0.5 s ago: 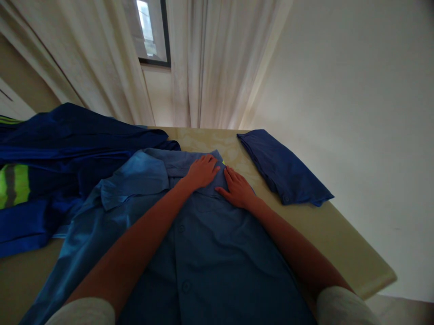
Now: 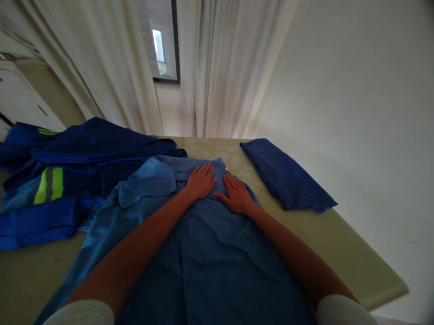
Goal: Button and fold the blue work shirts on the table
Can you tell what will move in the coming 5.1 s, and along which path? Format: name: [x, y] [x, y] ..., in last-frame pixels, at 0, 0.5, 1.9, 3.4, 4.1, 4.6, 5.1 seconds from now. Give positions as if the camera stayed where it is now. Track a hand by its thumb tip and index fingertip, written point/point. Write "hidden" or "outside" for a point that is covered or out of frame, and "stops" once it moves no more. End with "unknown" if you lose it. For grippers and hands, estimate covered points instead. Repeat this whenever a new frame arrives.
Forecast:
light blue work shirt: [197, 237] [188, 249] [179, 255] outside [179, 219] [181, 222] [174, 302]
left hand: [215, 177]/[214, 166] [147, 206]/[147, 182] [115, 213]/[131, 200] outside [85, 205]/[73, 187] [79, 265]/[78, 243] outside/[15, 324]
right hand: [216, 194]/[223, 176] [216, 193]/[224, 176] [157, 198]/[159, 188] outside [263, 184]/[272, 177] [256, 219]/[260, 207] [300, 283]/[288, 256]

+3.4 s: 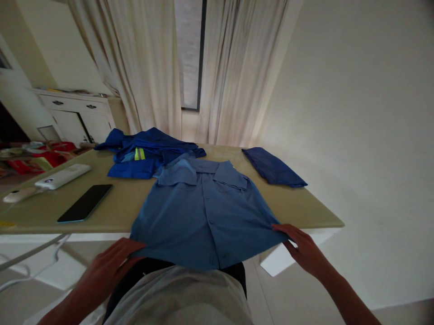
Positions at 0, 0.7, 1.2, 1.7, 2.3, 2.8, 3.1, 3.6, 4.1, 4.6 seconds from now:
light blue work shirt: [205, 209] [203, 178] [205, 178] [204, 204] [204, 203] [204, 199] [203, 199] [203, 207] [204, 209] [206, 210]
left hand: [134, 255]/[146, 245] [164, 160]/[156, 153] [160, 185]/[153, 182] [138, 209]/[136, 202] [157, 181]/[153, 184] [161, 176]/[155, 173] [143, 208]/[137, 204] [133, 223]/[132, 215] [189, 184]/[189, 183] [194, 181]/[192, 179]
right hand: [284, 237]/[271, 226] [253, 164]/[260, 162] [249, 185]/[252, 181] [269, 206]/[267, 203] [254, 178]/[256, 181] [249, 178]/[254, 186] [262, 197]/[263, 196] [267, 209]/[268, 204] [229, 185]/[228, 183] [226, 186]/[226, 181]

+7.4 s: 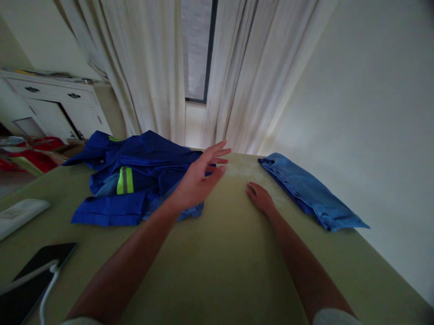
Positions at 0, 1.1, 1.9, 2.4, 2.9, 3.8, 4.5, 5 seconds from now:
dark blue work shirt with reflective stripe: [148, 170] [218, 228] [213, 225] [211, 220] [207, 227] [210, 234] [210, 231] [206, 222]
left hand: [223, 167]/[222, 143] [213, 213]/[214, 189] [182, 181]/[179, 180] [187, 177]/[181, 178] [188, 155]/[182, 141] [214, 193]/[209, 178] [186, 170]/[180, 166] [193, 152]/[193, 143]
right hand: [248, 190]/[246, 185] [254, 191]/[250, 188] [258, 185]/[257, 179] [254, 183]/[254, 185] [256, 186]/[260, 192] [237, 202]/[241, 194] [268, 181]/[267, 178] [249, 199]/[249, 193]

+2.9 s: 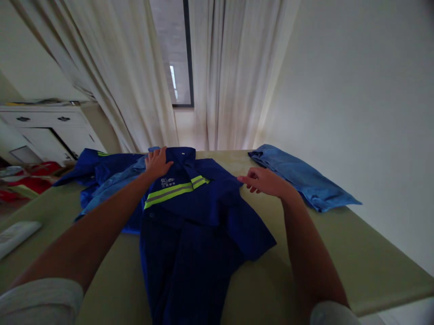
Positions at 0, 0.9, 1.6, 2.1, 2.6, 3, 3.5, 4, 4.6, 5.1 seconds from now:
dark blue work shirt with reflective stripe: [197, 226] [202, 233] [202, 229] [199, 221] [199, 216] [200, 217] [198, 219] [188, 219] [198, 220] [194, 224]
left hand: [172, 159]/[165, 146] [204, 192]/[199, 178] [174, 174]/[168, 171] [178, 155]/[177, 147] [154, 172]/[143, 176] [157, 173]/[154, 174] [175, 231]/[174, 232] [159, 298]/[172, 249] [158, 312]/[166, 302] [129, 294]/[131, 298]
right hand: [236, 178]/[244, 183] [226, 198]/[231, 189] [255, 172]/[254, 170] [240, 193]/[240, 187] [241, 193]/[241, 187] [241, 193]/[241, 187] [214, 218]/[209, 209] [254, 226]/[255, 226] [226, 302]/[217, 269] [262, 264]/[264, 266]

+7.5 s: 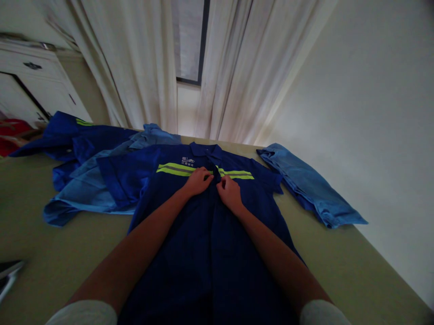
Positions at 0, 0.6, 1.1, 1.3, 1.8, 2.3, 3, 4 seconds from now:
dark blue work shirt with reflective stripe: [212, 226] [210, 227] [210, 226] [210, 227] [210, 231] [211, 231] [213, 231] [212, 244]
left hand: [212, 176]/[211, 179] [212, 177]/[210, 180] [211, 176]/[211, 176] [212, 176]/[213, 177] [220, 183]/[215, 188] [217, 184]/[214, 188] [222, 185]/[211, 190] [221, 213]/[217, 219]
right hand: [220, 183]/[219, 182] [214, 182]/[212, 181] [213, 182]/[210, 183] [214, 180]/[213, 181] [210, 208]/[212, 204] [215, 206]/[215, 204] [217, 198]/[218, 199] [215, 232]/[220, 225]

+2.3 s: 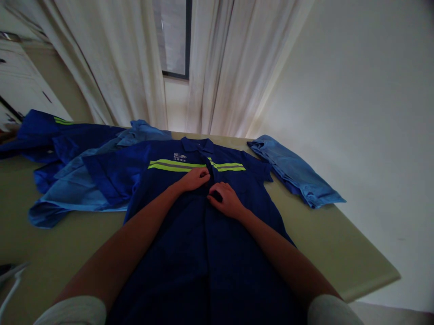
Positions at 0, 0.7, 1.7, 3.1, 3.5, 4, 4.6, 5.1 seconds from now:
dark blue work shirt with reflective stripe: [206, 220] [209, 221] [208, 232] [208, 230] [208, 241] [208, 251] stops
left hand: [210, 177]/[207, 180] [215, 177]/[205, 182] [215, 203]/[212, 209] [209, 210]/[213, 203] [208, 221]/[204, 224] [212, 224]/[205, 231] [214, 245]/[197, 252] [217, 255]/[201, 254]
right hand: [209, 197]/[209, 195] [210, 189]/[212, 190] [210, 220]/[214, 214] [214, 217]/[217, 213] [212, 262]/[216, 260] [217, 264]/[210, 263] [205, 267]/[207, 256] [207, 256]/[206, 251]

